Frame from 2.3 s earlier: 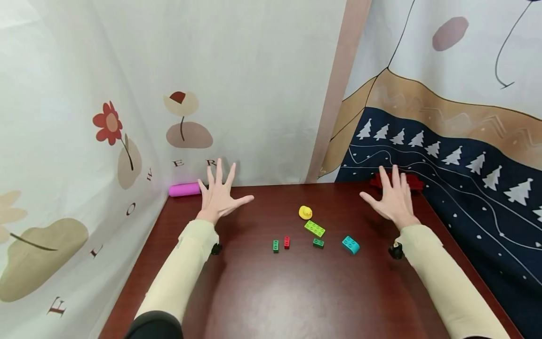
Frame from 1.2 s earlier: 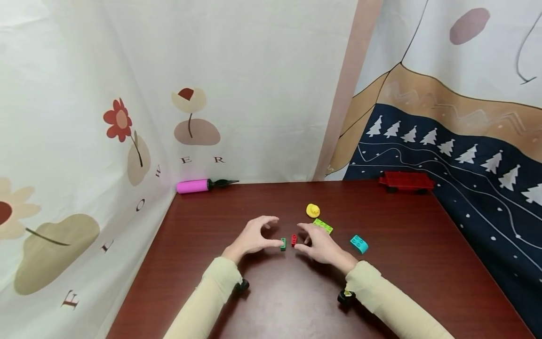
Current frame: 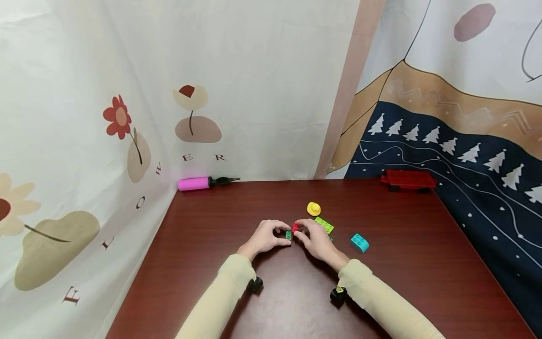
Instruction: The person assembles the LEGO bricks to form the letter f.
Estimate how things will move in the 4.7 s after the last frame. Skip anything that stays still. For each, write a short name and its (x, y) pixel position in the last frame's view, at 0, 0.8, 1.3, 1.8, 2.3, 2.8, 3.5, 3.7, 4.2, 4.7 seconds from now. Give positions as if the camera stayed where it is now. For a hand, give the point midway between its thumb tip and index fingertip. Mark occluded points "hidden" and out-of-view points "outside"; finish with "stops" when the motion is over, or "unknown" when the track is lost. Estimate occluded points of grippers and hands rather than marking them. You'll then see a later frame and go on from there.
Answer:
right hand: (287, 230) (280, 232) (281, 233) (281, 233) (283, 230) (314, 225) (317, 233) (318, 226) (312, 223) (314, 224)

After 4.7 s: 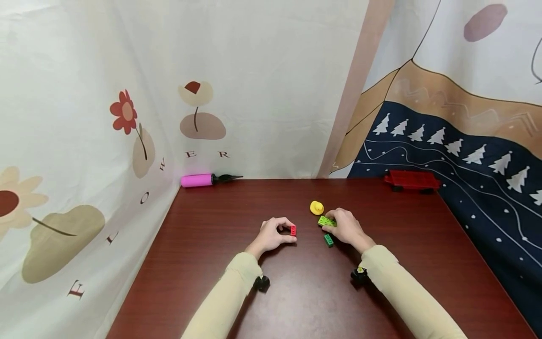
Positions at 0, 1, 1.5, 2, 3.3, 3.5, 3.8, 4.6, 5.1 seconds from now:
lime green LEGO plate: (327, 222) (297, 227) stops
right hand: (317, 222) (285, 229) (284, 230) (283, 229) (282, 229) (283, 229) (283, 228) (317, 235) (317, 240)

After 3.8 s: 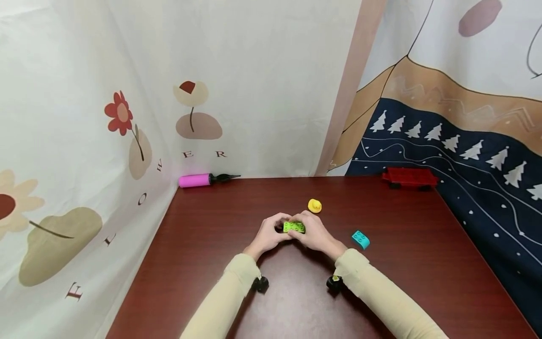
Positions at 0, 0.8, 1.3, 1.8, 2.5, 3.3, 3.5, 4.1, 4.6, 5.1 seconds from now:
small green LEGO brick: (326, 237) (326, 237) (326, 236) (325, 229) (315, 219) (293, 224) stops
right hand: (281, 227) (315, 234) (315, 239) (314, 232) (303, 220) (281, 226) stops

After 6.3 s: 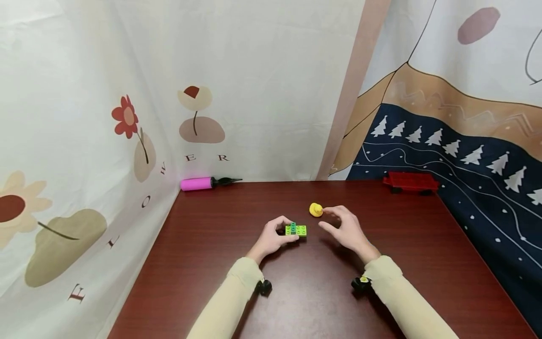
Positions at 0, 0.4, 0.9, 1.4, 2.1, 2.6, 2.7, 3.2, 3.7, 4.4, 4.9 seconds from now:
turquoise curved LEGO brick: (363, 244) (363, 244) (362, 242) (364, 242) (359, 230) (336, 224) (331, 222) (307, 220) (299, 224) stops
right hand: (314, 218) (342, 224) (347, 238) (349, 242) (344, 230) (321, 223) (315, 223) (292, 221) (284, 225) stops

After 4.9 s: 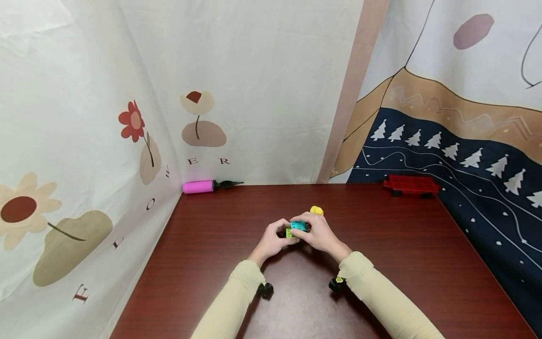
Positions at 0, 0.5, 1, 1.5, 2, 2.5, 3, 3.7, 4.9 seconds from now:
lime green LEGO plate: (290, 234) (289, 233) (290, 234) (290, 234) (289, 233) (291, 230) (299, 228) stops
right hand: (283, 227) (283, 227) (283, 228) (283, 229) (283, 229) (288, 223) (293, 213) (293, 224) (294, 228)

